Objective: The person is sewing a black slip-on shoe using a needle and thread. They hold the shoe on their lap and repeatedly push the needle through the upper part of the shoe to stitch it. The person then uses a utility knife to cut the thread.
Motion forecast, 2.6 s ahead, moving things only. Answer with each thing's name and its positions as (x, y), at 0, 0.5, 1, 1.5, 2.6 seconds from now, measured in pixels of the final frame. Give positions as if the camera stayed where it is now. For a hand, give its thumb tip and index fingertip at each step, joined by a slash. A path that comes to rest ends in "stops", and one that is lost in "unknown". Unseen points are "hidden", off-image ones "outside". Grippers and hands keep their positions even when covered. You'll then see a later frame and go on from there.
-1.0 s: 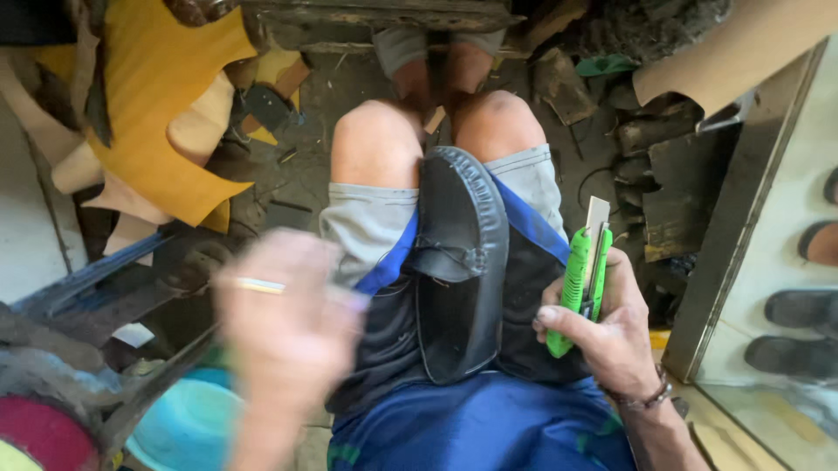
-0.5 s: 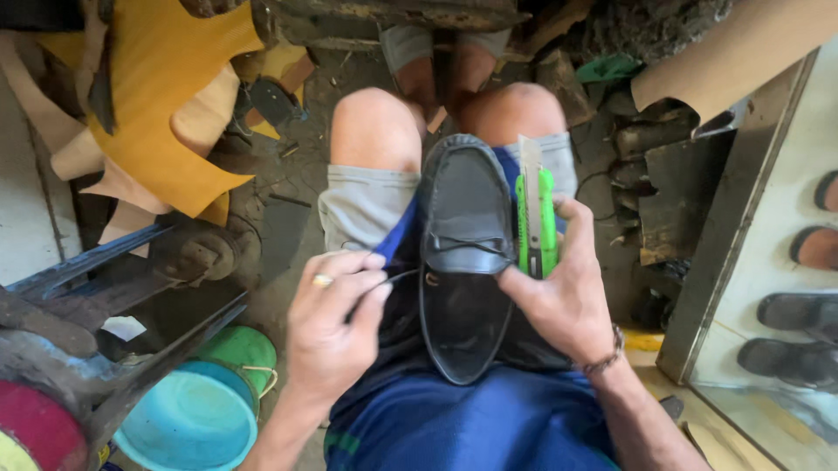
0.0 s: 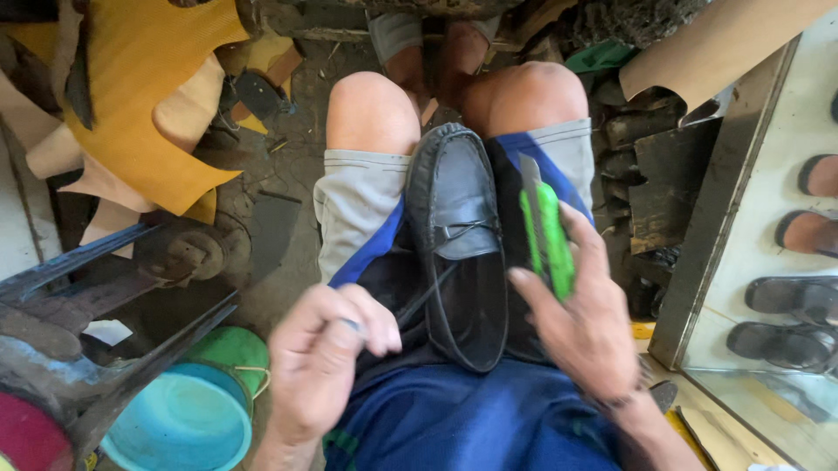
black slip-on shoe: (458, 245) (458, 245) (458, 245) (458, 245) (441, 250)
green utility knife: (545, 233) (528, 303) (513, 284) (515, 288) outside
thin black thread: (423, 296) (453, 310) (450, 302) (448, 299) hidden
left hand: (353, 329)/(359, 343) (438, 352)/(428, 366) (429, 357)/(422, 370) (432, 356)/(419, 372) (446, 305)/(406, 277)
right hand: (519, 278)/(563, 210) (535, 345)/(539, 284) (516, 327)/(526, 270) (513, 328)/(528, 272) outside

